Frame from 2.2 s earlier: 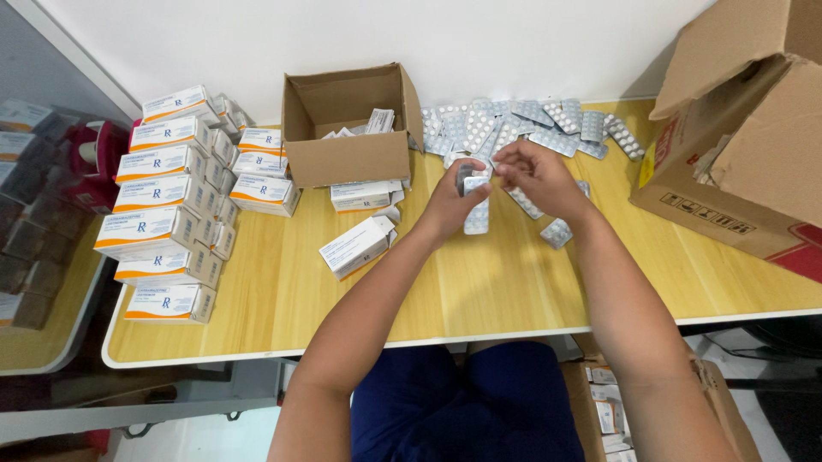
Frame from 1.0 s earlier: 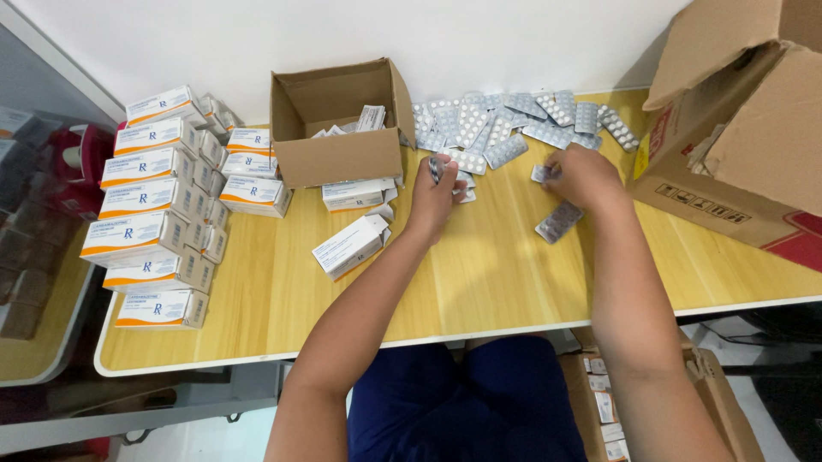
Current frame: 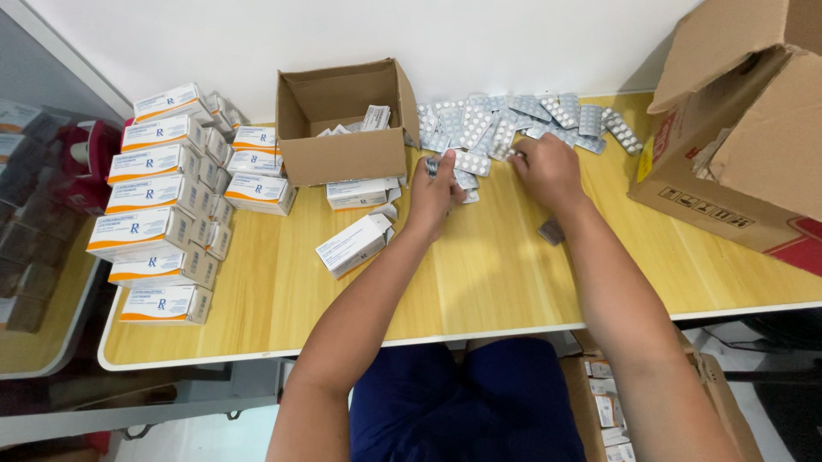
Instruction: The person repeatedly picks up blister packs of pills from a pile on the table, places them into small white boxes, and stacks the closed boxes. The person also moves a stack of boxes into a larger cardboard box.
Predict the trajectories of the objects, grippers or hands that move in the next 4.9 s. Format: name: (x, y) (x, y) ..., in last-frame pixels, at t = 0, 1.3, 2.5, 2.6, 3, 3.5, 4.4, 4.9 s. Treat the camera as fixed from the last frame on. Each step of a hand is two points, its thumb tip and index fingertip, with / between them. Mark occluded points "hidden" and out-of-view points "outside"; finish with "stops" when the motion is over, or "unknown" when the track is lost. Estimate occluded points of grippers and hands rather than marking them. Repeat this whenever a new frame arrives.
stack of blister packs: (435, 171) (434, 173) (428, 167) (429, 167) (432, 171) (435, 169) (464, 189) (467, 189)
left hand: (452, 152)/(450, 166) (443, 153)/(447, 156) (453, 159)/(431, 147) (456, 158)/(433, 147) (454, 155)/(435, 147) (456, 162)/(437, 141) (482, 172)/(479, 157) (470, 159)/(459, 152)
right hand: (509, 157)/(513, 151) (458, 197)/(459, 184) (463, 185)/(470, 173) (471, 173)/(478, 169) (461, 184)/(460, 176) (463, 195)/(469, 181) (478, 196)/(476, 140) (454, 226)/(455, 149)

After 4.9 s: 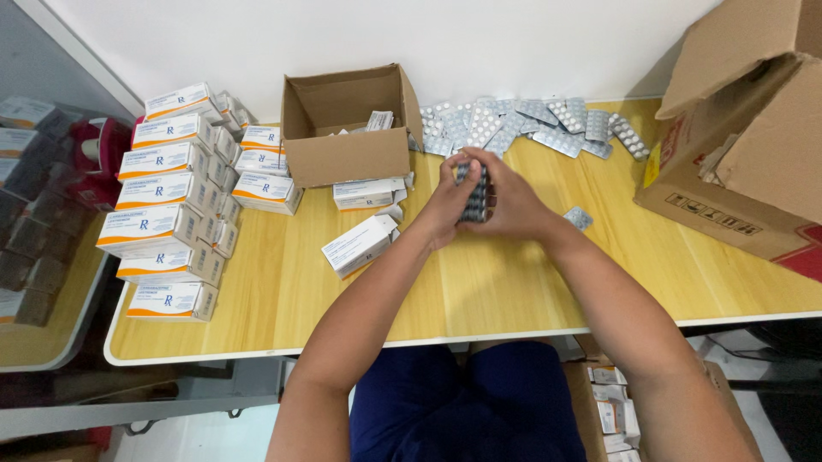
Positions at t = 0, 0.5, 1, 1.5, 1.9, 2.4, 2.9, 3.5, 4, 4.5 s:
stack of blister packs: (474, 193) (484, 191) (464, 178) stops
left hand: (478, 163)/(466, 156) (477, 162)/(485, 161) (483, 168)/(478, 164) (480, 165)/(473, 162) stops
right hand: (461, 229)/(464, 153) (473, 226)/(474, 141) (489, 177)/(490, 147) (483, 184)/(482, 171) (483, 182)/(482, 169) (482, 184)/(482, 166) (478, 190)/(480, 167) (474, 196)/(480, 166) (473, 195)/(480, 164) (466, 204)/(478, 165)

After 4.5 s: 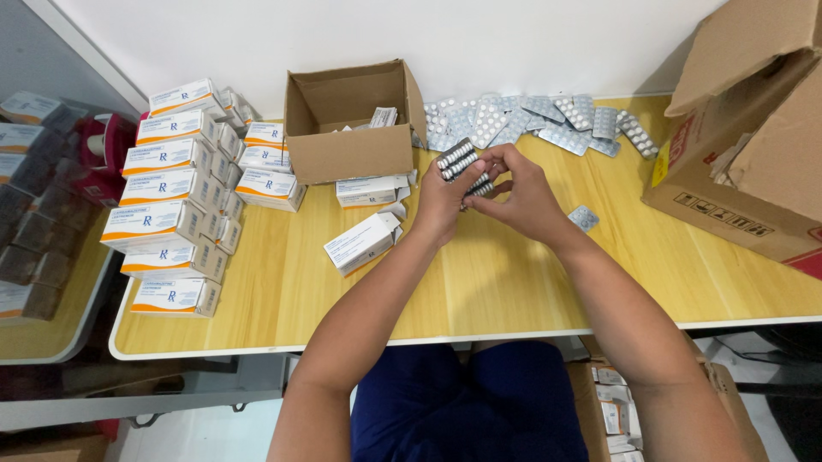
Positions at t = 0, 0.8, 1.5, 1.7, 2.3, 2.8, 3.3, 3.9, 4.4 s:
stack of blister packs: (464, 171) (465, 175) (447, 215) (443, 241) (458, 259) (471, 203) (480, 188) (481, 175) (470, 189)
white and orange medicine box: (362, 243) (362, 243) (375, 247) (377, 242) (389, 273) (335, 244) stops
white and orange medicine box: (369, 191) (369, 191) (369, 191) (369, 191) (369, 191) (379, 191) (419, 183) (432, 187) (431, 184)
left hand: (480, 163)/(471, 159) (483, 160)/(481, 157) (386, 266)/(376, 229) (380, 256)/(370, 221) (386, 299)/(389, 252) (377, 216)/(366, 183) (414, 205)/(419, 163) (417, 205)/(448, 184) (427, 208)/(441, 168)
right hand: (468, 202)/(481, 162) (463, 194)/(481, 157) (456, 231)/(444, 206) (452, 253)/(430, 228) (474, 270)/(441, 246) (480, 214)/(465, 191) (500, 194)/(463, 180) (497, 177)/(469, 165) (479, 192)/(461, 184)

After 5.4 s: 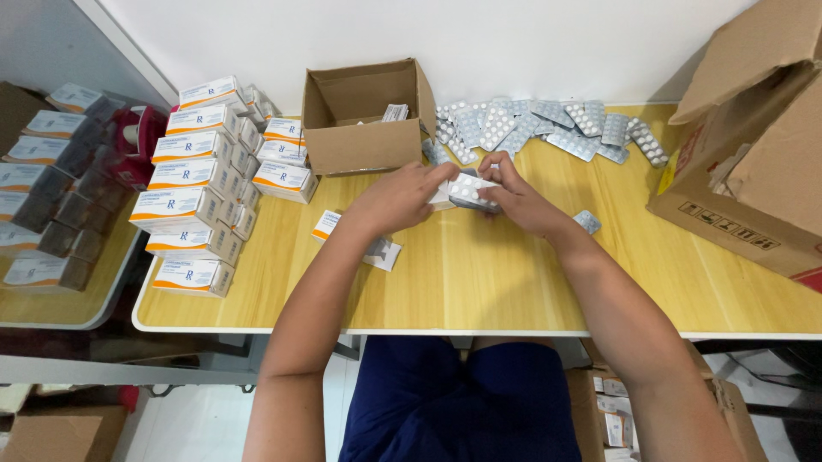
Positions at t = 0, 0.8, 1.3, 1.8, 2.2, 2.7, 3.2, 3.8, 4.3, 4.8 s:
stack of blister packs: (474, 193) (484, 188) (488, 168) (479, 177) (473, 180) stops
white and orange medicine box: (439, 193) (457, 189) (481, 180) (478, 178) stops
left hand: (428, 210)/(450, 179) (452, 209)/(467, 161) (485, 201)/(473, 153) (473, 202)/(469, 153) (467, 198)/(460, 169) (465, 204)/(461, 178) (463, 206)/(461, 182) (466, 207)/(461, 182) (466, 208)/(469, 166) (464, 208)/(470, 162)
right hand: (481, 191)/(479, 175) (494, 167)/(494, 154) (546, 156)/(520, 124) (495, 169)/(498, 146) (497, 174)/(492, 166) (489, 182)/(492, 171) (488, 181)/(493, 173) (485, 179)/(495, 173) (479, 180)/(492, 175) (475, 182)/(493, 175)

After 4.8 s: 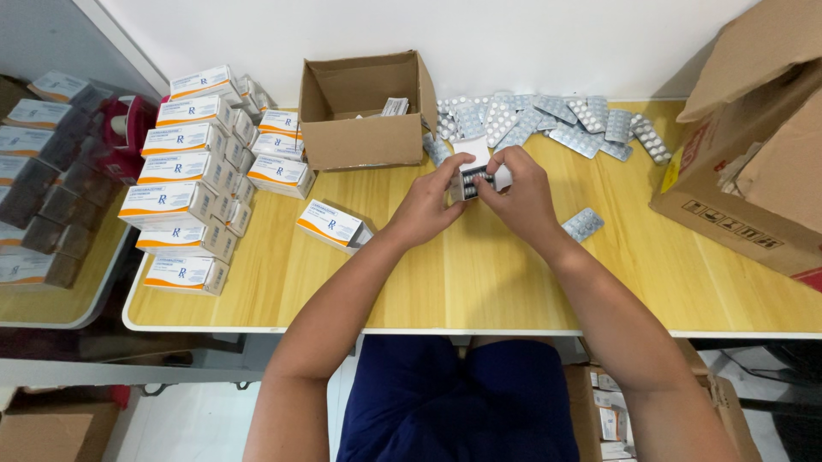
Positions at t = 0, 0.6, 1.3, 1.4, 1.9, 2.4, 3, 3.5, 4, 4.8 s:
stack of blister packs: (475, 182) (477, 183) (463, 170) (461, 174) hidden hidden hidden hidden hidden hidden
white and orange medicine box: (333, 226) (333, 226) (333, 226) (333, 226) (333, 226) (333, 226) (333, 226) (333, 226) (333, 226) (357, 222)
white and orange medicine box: (474, 178) (475, 179) (464, 175) (462, 178) (466, 184) (467, 180) (464, 183) (440, 155) (260, 112) (278, 112)
left hand: (464, 205)/(471, 159) (466, 204)/(473, 157) (460, 186)/(443, 149) (460, 185)/(446, 152) (463, 188)/(455, 157) (464, 189)/(452, 155) (461, 193)/(451, 156) (438, 176)/(425, 135) (230, 110)/(249, 87) (343, 242)/(365, 204)
right hand: (475, 179)/(494, 172) (469, 185)/(493, 173) (479, 173)/(481, 159) (477, 176)/(477, 158) (484, 164)/(483, 153) (479, 178)/(470, 165) (474, 182)/(474, 175) (474, 172)/(476, 144) (457, 193)/(451, 167) (564, 179)/(567, 157)

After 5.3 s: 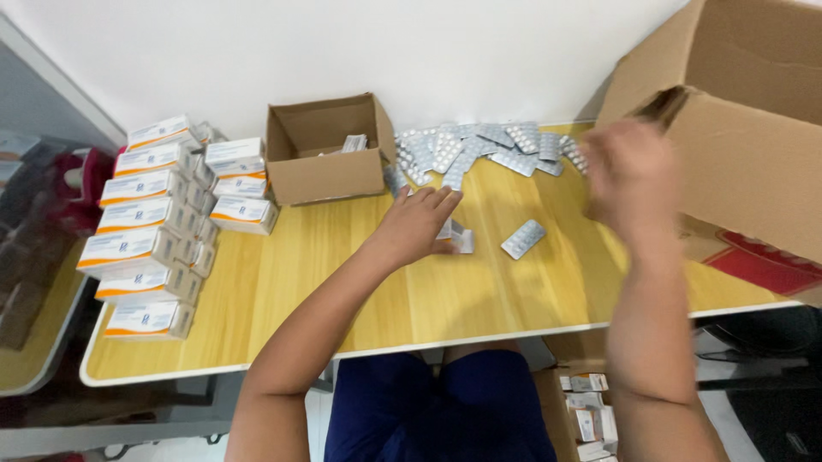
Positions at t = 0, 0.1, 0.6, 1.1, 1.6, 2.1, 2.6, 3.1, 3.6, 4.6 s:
white and orange medicine box: (446, 234) (453, 241) (422, 220) stops
folded paper leaflet: hidden hidden hidden hidden hidden hidden (351, 125) (407, 123) (439, 152) (444, 166)
left hand: (455, 251)/(458, 191) (480, 238)/(480, 181) (369, 176)/(350, 161) (360, 199)/(359, 196) (368, 200)/(368, 192) (374, 205)/(377, 199) (360, 188)/(360, 161) (408, 146)/(392, 118) (448, 176)/(434, 148) (432, 177)/(424, 161)
right hand: (588, 148)/(595, 151) (696, 112)/(714, 108) (581, 124)/(586, 120) (364, 163)/(359, 162) (366, 164)/(368, 165) (370, 171)/(372, 172) (349, 120)/(359, 115) (415, 119)/(424, 122) (447, 149)/(449, 144) (449, 150)/(444, 139)

